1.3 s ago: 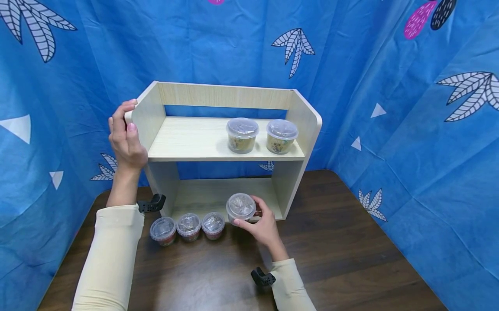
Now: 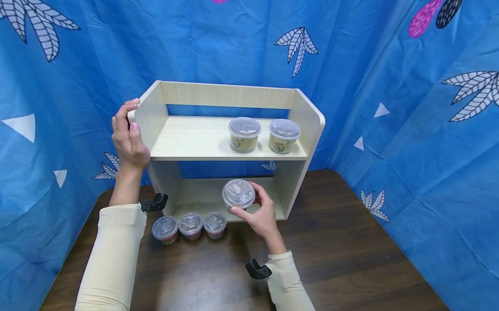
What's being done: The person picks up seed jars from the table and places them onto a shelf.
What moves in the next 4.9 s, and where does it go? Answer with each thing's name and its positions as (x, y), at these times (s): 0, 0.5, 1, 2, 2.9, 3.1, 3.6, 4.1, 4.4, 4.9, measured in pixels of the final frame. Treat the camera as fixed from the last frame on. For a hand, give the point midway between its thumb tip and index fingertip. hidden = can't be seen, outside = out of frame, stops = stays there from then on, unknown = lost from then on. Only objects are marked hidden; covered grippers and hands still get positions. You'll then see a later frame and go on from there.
large clear seed jar with yellow label: (239, 196) (234, 189) (231, 183) (222, 172) (215, 159) (214, 156) (210, 153) (206, 150) stops
right hand: (240, 196) (235, 190) (232, 183) (223, 171) (216, 157) (214, 154) (209, 152) (206, 148) (206, 146) (205, 143)

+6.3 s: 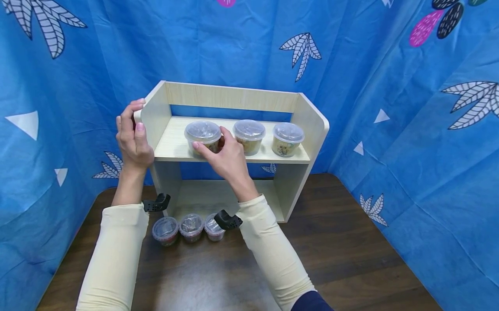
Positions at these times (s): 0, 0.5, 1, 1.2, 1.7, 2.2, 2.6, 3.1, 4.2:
right hand: (203, 136) (202, 134) (202, 132) (202, 132) (203, 132) (211, 135) (216, 147) (222, 160) (224, 187)

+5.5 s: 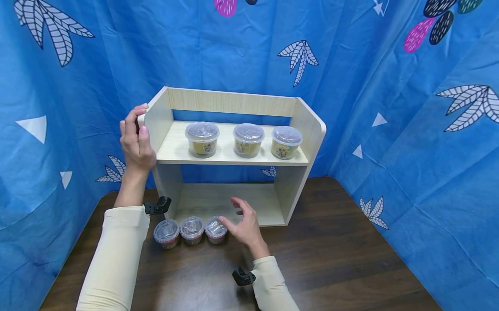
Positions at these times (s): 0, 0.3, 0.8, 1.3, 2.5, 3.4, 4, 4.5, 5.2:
small clear seed jar with red label: (216, 230) (216, 230) (216, 230) (216, 230) (217, 228) (216, 228) (218, 226) (222, 223) (230, 218)
right hand: (223, 210) (221, 214) (219, 220) (216, 226) (216, 230) (216, 230) (218, 229) (222, 224) (230, 219)

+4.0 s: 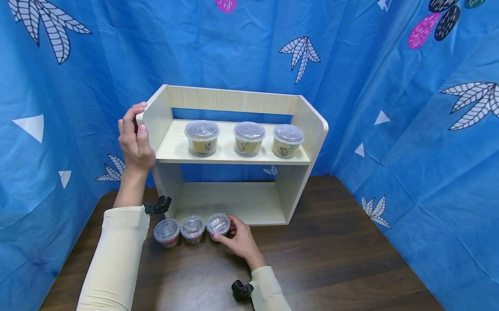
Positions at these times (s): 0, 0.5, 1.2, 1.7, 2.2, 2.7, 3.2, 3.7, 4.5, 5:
small clear seed jar with red label: (218, 226) (222, 223) (230, 217) (235, 215) (241, 213) (247, 211) (252, 209) (255, 208) stops
right hand: (218, 228) (222, 224) (231, 219) (235, 216) (241, 214) (248, 212) (253, 210) (257, 210) stops

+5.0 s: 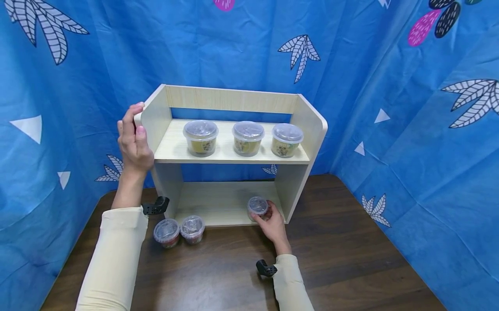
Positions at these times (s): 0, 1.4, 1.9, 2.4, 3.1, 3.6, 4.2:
right hand: (259, 209) (256, 200) (242, 206) (230, 214) (215, 223) (209, 226) (205, 228)

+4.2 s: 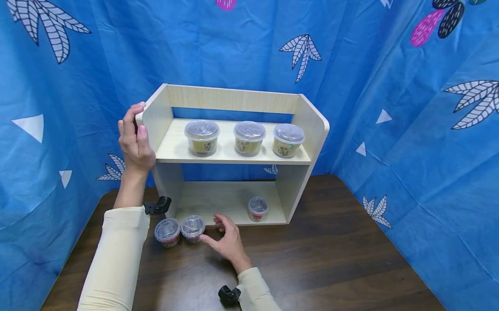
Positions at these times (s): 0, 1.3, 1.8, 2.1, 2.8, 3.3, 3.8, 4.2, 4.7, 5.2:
right hand: (205, 227) (197, 229) (194, 230) (193, 231) (192, 230) (192, 230) (192, 229) (193, 229) (195, 228) (198, 225)

